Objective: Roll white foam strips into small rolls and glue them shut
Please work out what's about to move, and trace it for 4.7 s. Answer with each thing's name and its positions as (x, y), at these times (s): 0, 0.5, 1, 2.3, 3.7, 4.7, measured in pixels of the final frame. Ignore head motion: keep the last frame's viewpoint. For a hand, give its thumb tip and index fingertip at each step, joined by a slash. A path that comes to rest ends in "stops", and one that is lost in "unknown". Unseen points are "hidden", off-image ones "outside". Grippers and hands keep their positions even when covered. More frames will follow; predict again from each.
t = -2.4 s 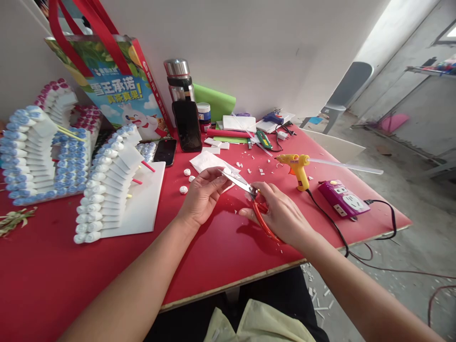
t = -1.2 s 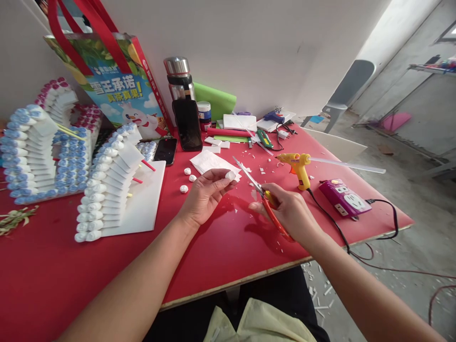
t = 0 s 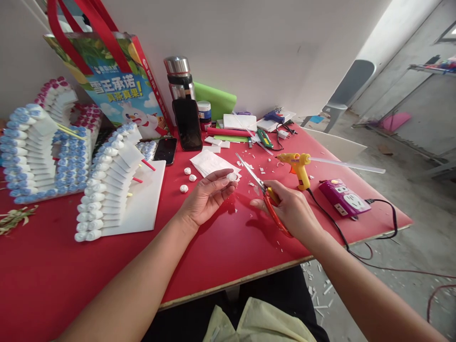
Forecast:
scissors with red and yellow handles: (264, 189) (261, 194) (258, 195) (272, 182) (280, 177) (273, 196)
small white foam roll: (232, 177) (231, 179) (233, 186) (196, 193) hidden (193, 190)
left hand: (229, 182)/(230, 172) (228, 180)/(229, 177) (234, 184)/(237, 184) (196, 192)/(198, 192) (193, 193)/(200, 185) (238, 178)/(235, 183)
right hand: (255, 201)/(263, 192) (254, 212)/(258, 189) (252, 212)/(256, 191) (262, 189)/(264, 186) (278, 177)/(275, 191) (266, 210)/(265, 203)

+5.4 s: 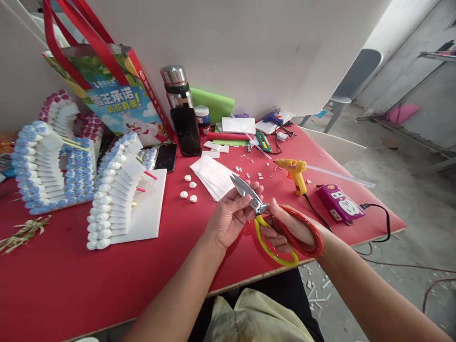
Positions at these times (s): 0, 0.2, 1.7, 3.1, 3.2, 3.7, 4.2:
scissors with red and yellow handles: (262, 209) (263, 209) (292, 192) (291, 188) (291, 188) (295, 184) (301, 182)
left hand: (252, 197)/(251, 186) (253, 194)/(254, 190) (241, 235)/(229, 209) (267, 204)/(262, 186) (266, 202)/(262, 184) (268, 178)/(260, 168) (271, 178)/(267, 169)
right hand: (271, 197)/(275, 234) (274, 197)/(276, 237) (306, 183)/(275, 193) (301, 182)/(273, 191) (302, 181)/(273, 190) (309, 179)/(276, 186) (319, 178)/(283, 186)

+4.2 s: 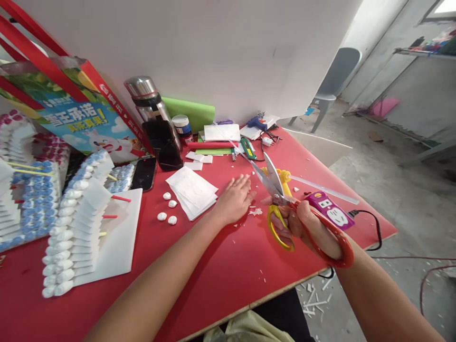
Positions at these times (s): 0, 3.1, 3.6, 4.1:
scissors with red and yellow handles: (283, 200) hidden hidden (258, 197)
left hand: (256, 191)/(254, 179) (274, 219)/(276, 203) outside (277, 296)/(307, 282)

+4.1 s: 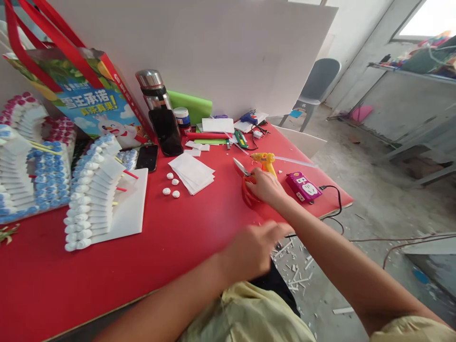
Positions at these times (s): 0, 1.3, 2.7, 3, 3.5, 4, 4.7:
thin white foam sheet: (192, 171) (186, 171) (195, 180) (200, 184) (202, 172) (217, 195) (216, 191)
stack of white foam sheets: (194, 180) (191, 185) (203, 162) stops
left hand: (260, 234)/(281, 222) (184, 188)/(186, 170) (186, 170)/(177, 155) (188, 172)/(186, 174) (167, 161)/(179, 160) (204, 180)/(205, 186) (201, 179)/(202, 184)
right hand: (246, 181)/(253, 181) (192, 184)/(199, 176) (210, 152)/(203, 165) (196, 173)/(203, 176) (205, 160)/(209, 164) (216, 153)/(218, 160) (217, 147)/(223, 165)

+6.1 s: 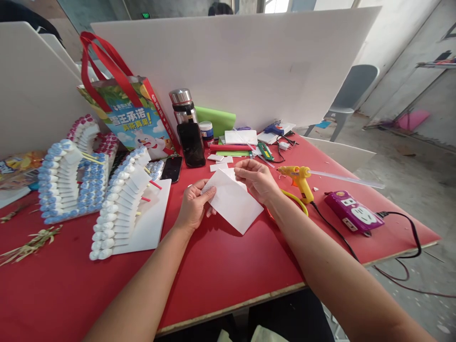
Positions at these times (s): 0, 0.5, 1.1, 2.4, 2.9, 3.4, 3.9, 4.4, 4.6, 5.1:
thin white foam sheet: (233, 201) (233, 199) (233, 196) (235, 199) (232, 199) (227, 192) (237, 202) (234, 202) (232, 202) (242, 208)
left hand: (218, 188)/(219, 188) (217, 187)/(218, 186) (210, 186)/(216, 183) (218, 187)/(221, 185) (208, 188)/(216, 187) (207, 182)/(211, 179) (217, 187)/(220, 186) (218, 188)/(221, 186) (216, 185)/(220, 185) (220, 191)/(222, 191)
right hand: (235, 171)/(239, 170) (229, 174)/(231, 181) (234, 179)/(229, 178) (227, 190)/(227, 184) (235, 189)/(226, 185) (233, 185)/(234, 180) (228, 187)/(226, 180) (224, 192)/(219, 193) (225, 192)/(218, 192) (222, 187)/(216, 190)

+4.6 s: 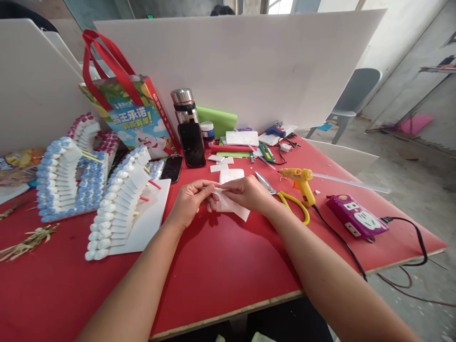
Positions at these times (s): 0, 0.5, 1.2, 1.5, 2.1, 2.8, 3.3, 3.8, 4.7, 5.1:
thin white foam sheet: (232, 204) (242, 210) (254, 210) (253, 214) (247, 217) (217, 189) (248, 220) (213, 190) (242, 217) (240, 213)
left hand: (215, 187)/(219, 186) (220, 192)/(222, 193) (222, 191)/(225, 192) (210, 196)/(223, 195) (205, 195)/(217, 190) (213, 189)/(212, 201) (215, 194)/(215, 200) (210, 188)/(210, 201) (209, 195)/(214, 199) (217, 192)/(217, 196)
right hand: (225, 193)/(217, 193) (221, 189)/(216, 191) (221, 190)/(225, 198) (220, 196)/(226, 200) (217, 192)/(225, 195) (221, 192)/(218, 195) (220, 191)/(227, 193) (219, 191)/(216, 195) (217, 188)/(222, 193) (218, 185)/(225, 192)

